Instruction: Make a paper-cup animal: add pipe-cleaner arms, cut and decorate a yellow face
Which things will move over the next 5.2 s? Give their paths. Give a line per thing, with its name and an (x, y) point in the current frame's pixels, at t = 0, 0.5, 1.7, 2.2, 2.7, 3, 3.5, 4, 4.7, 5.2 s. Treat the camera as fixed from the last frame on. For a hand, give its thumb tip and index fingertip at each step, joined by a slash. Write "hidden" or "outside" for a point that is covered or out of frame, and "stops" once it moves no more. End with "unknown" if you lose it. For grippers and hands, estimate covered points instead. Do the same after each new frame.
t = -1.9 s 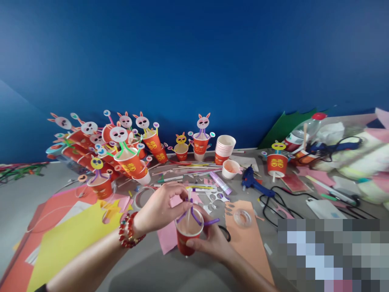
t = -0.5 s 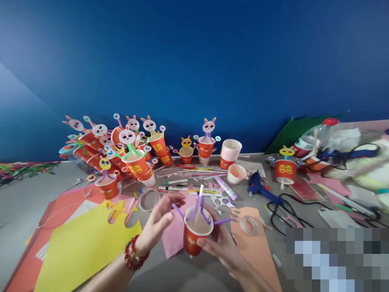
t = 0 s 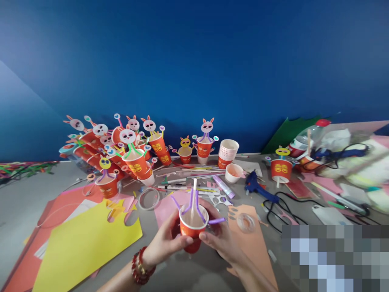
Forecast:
red paper cup with purple straw arms: (193, 227) (191, 231) (178, 205) (186, 210) (186, 208) (187, 209) (189, 215) (174, 219) (137, 221) (136, 210)
left hand: (191, 239)/(193, 209) (188, 249)/(191, 211) (177, 202)/(176, 196) (183, 205)/(184, 199) (185, 205)/(184, 198) (189, 213)/(184, 197) (191, 224)/(185, 203) (175, 220)/(170, 200) (139, 216)/(141, 204) (136, 205)/(138, 198)
right hand: (201, 234)/(197, 203) (208, 235)/(208, 231) (182, 237)/(191, 247) (181, 238)/(191, 251) (184, 235)/(188, 247) (185, 236)/(189, 240) (188, 233)/(191, 209) (195, 224)/(194, 206) (195, 218)/(194, 209) (192, 221)/(190, 213)

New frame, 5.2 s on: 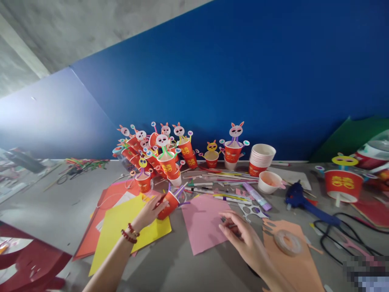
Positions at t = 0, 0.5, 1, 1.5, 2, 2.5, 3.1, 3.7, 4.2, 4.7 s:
left hand: (167, 201)/(169, 195) (169, 210)/(165, 196) (166, 214)/(171, 207) (215, 263)/(218, 258) (203, 260)/(215, 245) (197, 255)/(205, 240) (202, 279)/(208, 245) (185, 251)/(203, 246) (183, 246)/(199, 241) (189, 251)/(197, 247)
right hand: (222, 225)/(219, 217) (221, 225)/(218, 217) (218, 236)/(212, 227) (221, 283)/(212, 265) (250, 261)/(240, 242) (256, 249)/(254, 237) (216, 276)/(215, 241) outside/(207, 249) outside/(160, 281) outside

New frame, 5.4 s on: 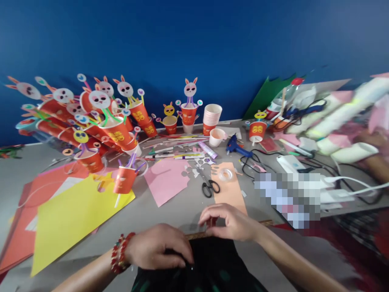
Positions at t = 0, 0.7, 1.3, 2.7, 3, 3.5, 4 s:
left hand: (188, 269)/(201, 270) (186, 254)/(191, 260) (183, 209)/(190, 208) (184, 199)/(192, 179) (169, 171)/(185, 165) (171, 187)/(179, 174) (174, 195)/(179, 182)
right hand: (206, 233)/(200, 228) (222, 187)/(218, 186) (223, 174)/(222, 176) (171, 203)/(167, 201) (172, 202)/(162, 179) (221, 163)/(220, 154) (203, 181)/(196, 176)

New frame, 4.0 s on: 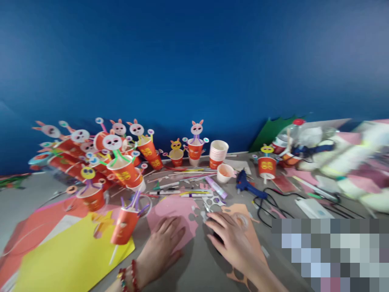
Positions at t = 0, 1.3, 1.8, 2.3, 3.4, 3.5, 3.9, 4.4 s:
clear tape roll: (241, 221) (236, 196) (232, 191) stops
peach paper sheet with cut-out holes: (246, 239) (246, 239) (246, 239) (246, 239) (245, 248) (244, 247) (261, 245) (241, 235)
left hand: (179, 249)/(186, 230) (179, 243)/(188, 228) (178, 245)/(188, 229) (180, 248)/(186, 224) (173, 256)/(185, 238) (173, 257)/(185, 238) (173, 258)/(184, 240) (182, 260)/(189, 236)
right hand: (214, 232)/(206, 225) (238, 201)/(237, 193) (234, 196)/(231, 186) (249, 221)/(245, 209) (249, 216)/(246, 210) (250, 214)/(247, 209) (257, 206)/(253, 201) (249, 201)/(246, 187)

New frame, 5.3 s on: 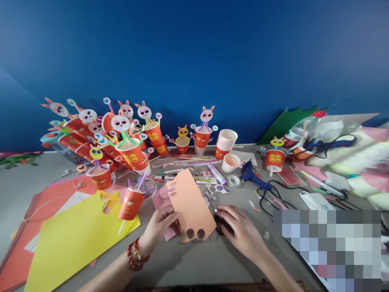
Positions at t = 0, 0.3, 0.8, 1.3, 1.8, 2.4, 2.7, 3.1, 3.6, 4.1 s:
peach paper sheet with cut-out holes: (191, 206) (191, 204) (189, 219) (174, 227) (179, 228) (185, 230) stops
left hand: (182, 211)/(181, 220) (181, 211)/(181, 220) (159, 210)/(162, 199) (150, 226)/(147, 210) (163, 233)/(166, 218) (176, 251)/(177, 218) (176, 247)/(176, 215) (178, 246)/(179, 216) (182, 240)/(188, 219) (183, 240)/(187, 217)
right hand: (224, 221)/(216, 215) (225, 217)/(220, 211) (216, 217)/(210, 209) (212, 219)/(201, 209) (209, 224)/(200, 220) (208, 223)/(199, 213) (211, 224)/(200, 212) (214, 219)/(205, 214) (242, 139)/(238, 137) (242, 183)/(240, 183)

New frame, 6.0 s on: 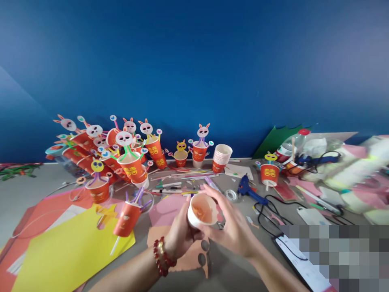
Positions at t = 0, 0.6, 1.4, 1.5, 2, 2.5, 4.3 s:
short white cup of paper cutouts: (202, 212) (212, 197) (192, 203) (192, 202) (188, 198) (187, 222) (196, 230)
right hand: (201, 222)/(204, 185) (209, 202)/(216, 171) (202, 212)/(204, 186) (200, 212)/(202, 186) (205, 204)/(204, 184) (213, 235)/(207, 232) (212, 260)/(206, 257)

